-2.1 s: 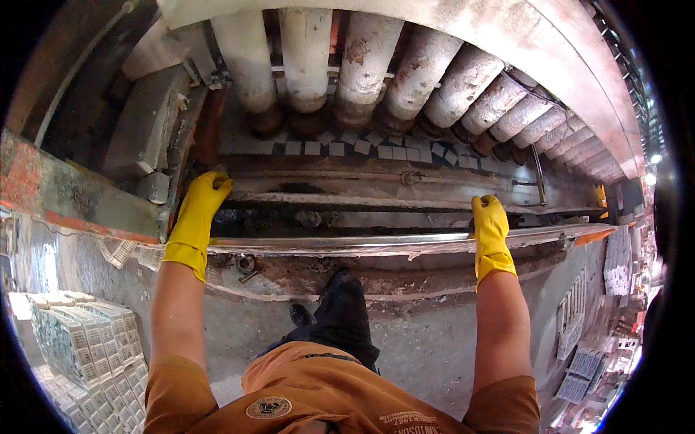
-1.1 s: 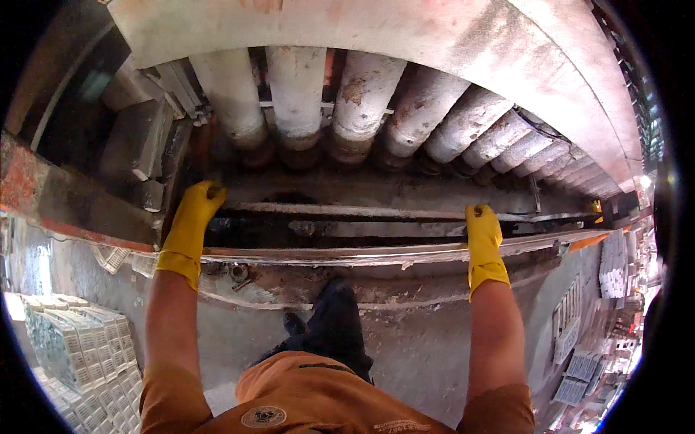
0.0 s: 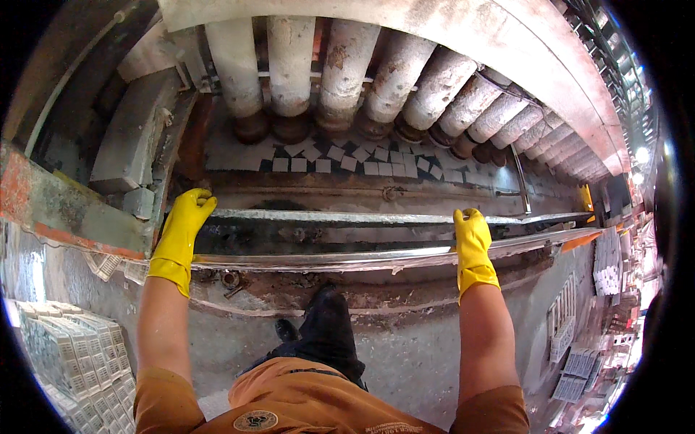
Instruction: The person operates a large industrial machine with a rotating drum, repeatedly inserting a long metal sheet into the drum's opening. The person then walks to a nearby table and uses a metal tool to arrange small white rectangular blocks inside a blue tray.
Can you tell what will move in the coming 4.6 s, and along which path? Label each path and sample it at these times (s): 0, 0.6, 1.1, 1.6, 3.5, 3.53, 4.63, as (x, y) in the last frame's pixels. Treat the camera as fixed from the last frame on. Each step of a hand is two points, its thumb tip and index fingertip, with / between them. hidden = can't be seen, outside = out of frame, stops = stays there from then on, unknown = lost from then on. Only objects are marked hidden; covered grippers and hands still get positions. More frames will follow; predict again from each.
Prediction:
left hand: (213, 200)/(206, 193) (212, 219)/(205, 211) (211, 235)/(204, 227) (211, 240)/(204, 231) (214, 188)/(209, 181) (214, 186)/(209, 180) (219, 194)/(215, 180)
right hand: (457, 211)/(467, 212) (459, 228)/(468, 229) (461, 244)/(470, 243) (461, 248)/(470, 248) (457, 198)/(465, 200) (457, 196)/(465, 198) (458, 174)/(467, 178)

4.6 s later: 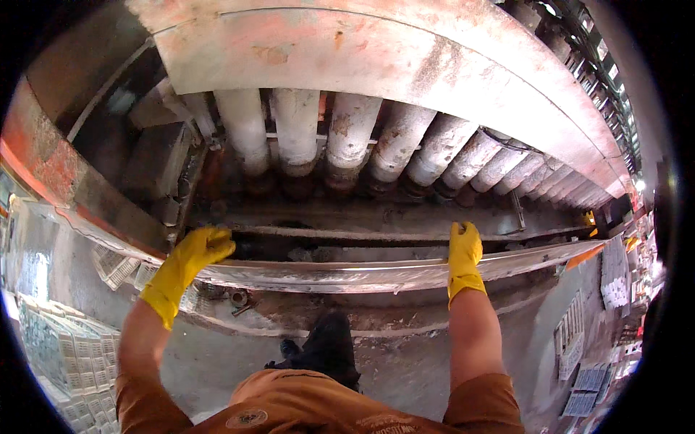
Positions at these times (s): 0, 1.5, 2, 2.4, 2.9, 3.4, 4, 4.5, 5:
left hand: (232, 248)/(228, 232) (234, 317)/(229, 282) (237, 331)/(230, 299) (241, 335)/(232, 302) (239, 333)/(231, 298) (235, 321)/(225, 283) (232, 309)/(223, 268) (231, 294)/(222, 253) (230, 275)/(223, 234)
right hand: (455, 222)/(464, 224) (459, 272)/(466, 277) (459, 285)/(469, 287) (460, 287)/(472, 288) (459, 284)/(471, 287) (459, 270)/(470, 274) (459, 260)/(471, 264) (461, 248)/(468, 252) (459, 238)/(469, 238)

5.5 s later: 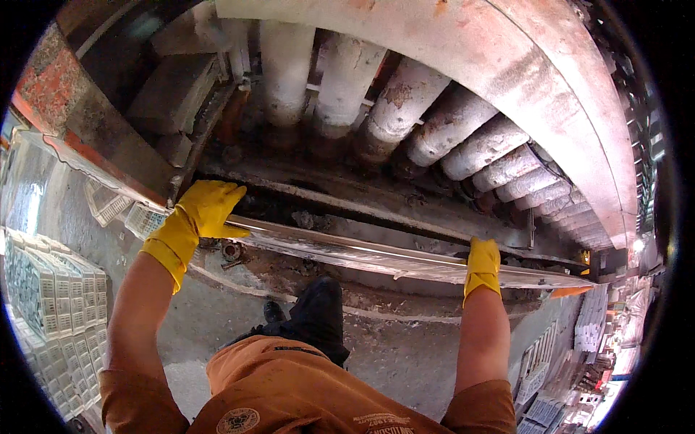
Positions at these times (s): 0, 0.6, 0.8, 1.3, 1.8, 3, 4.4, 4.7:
left hand: (247, 232)/(246, 186) (240, 260)/(238, 215) (240, 263)/(237, 218) (238, 278)/(235, 235) (235, 296)/(231, 255) (237, 302)/(231, 262) (241, 261)/(238, 216) (243, 248)/(239, 202)
right hand: (476, 241)/(483, 245) (473, 256)/(480, 261) (473, 258)/(480, 264) (471, 272)/(478, 277) (467, 285)/(473, 290) (465, 293)/(472, 298) (471, 259)/(480, 262) (474, 247)/(478, 252)

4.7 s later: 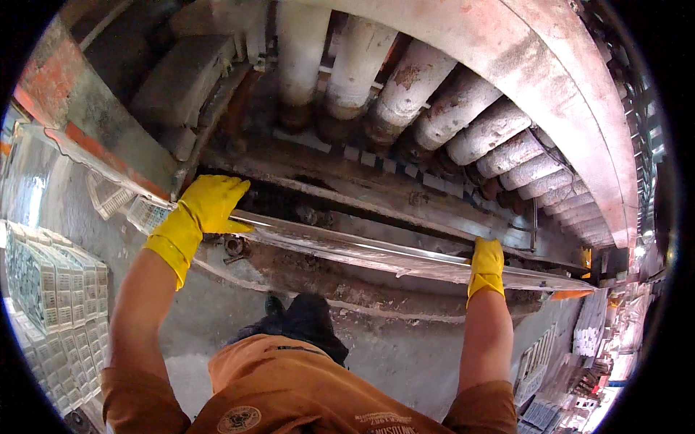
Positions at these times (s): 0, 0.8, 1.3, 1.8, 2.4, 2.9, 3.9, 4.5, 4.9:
small white square tile: hidden hidden hidden (253, 143) (258, 150) (254, 162) (269, 164) (263, 160) (258, 158)
left hand: (244, 229)/(241, 183) (244, 199)/(243, 155) (245, 220)/(244, 177) (248, 177)/(249, 156) (247, 146)/(247, 137) (253, 168)/(253, 163) (282, 165)/(270, 140) (276, 182)/(265, 150) (259, 193)/(255, 167)
right hand: (475, 233)/(478, 239) (476, 212)/(480, 220) (475, 223)/(480, 230) (457, 239)/(468, 244) (454, 259)/(465, 263) (450, 276)/(460, 280) (443, 281)/(453, 284) (454, 266)/(465, 270) (455, 258)/(467, 263)

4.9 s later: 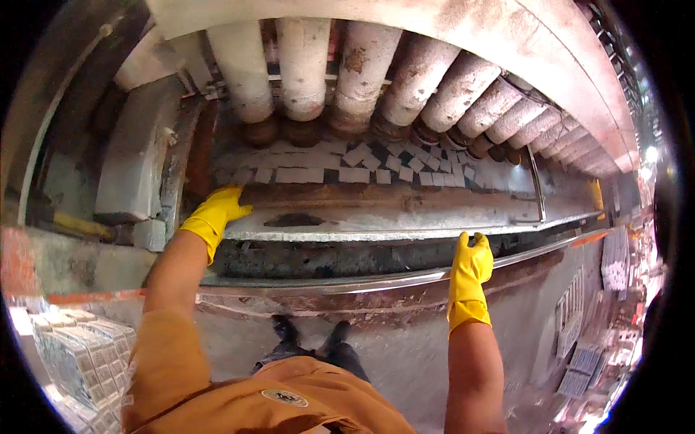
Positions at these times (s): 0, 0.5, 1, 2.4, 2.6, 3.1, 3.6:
left hand: (250, 210)/(241, 185) (227, 226)/(213, 216) (219, 182)/(206, 187) (213, 212)/(199, 209) (214, 216)/(200, 213) (214, 232)/(198, 228) (215, 246)/(201, 242)
right hand: (464, 233)/(477, 235) (462, 206)/(475, 207) (451, 190)/(462, 186) (500, 217)/(508, 218) (501, 222)/(506, 225) (495, 238)/(503, 237) (499, 242)/(502, 247)

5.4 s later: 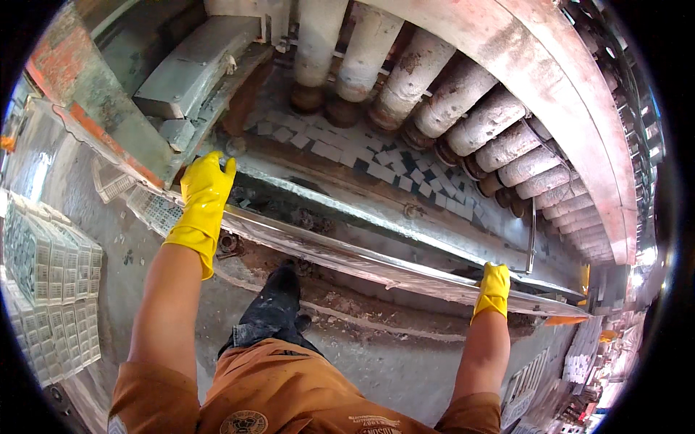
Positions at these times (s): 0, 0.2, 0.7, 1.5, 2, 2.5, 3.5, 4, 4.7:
left hand: (231, 161)/(218, 154) (233, 158)/(219, 152) (242, 136)/(226, 133) (253, 118)/(238, 118) (245, 132)/(231, 130) (238, 148)/(224, 143) (228, 176)/(214, 168) (226, 185)/(213, 178) (225, 184)/(212, 176)
right hand: (489, 263)/(491, 271) (490, 261)/(492, 268) (492, 245)/(496, 252) (494, 229)/(500, 237) (493, 239)/(499, 246) (491, 253)/(494, 260) (487, 274)/(488, 281) stops

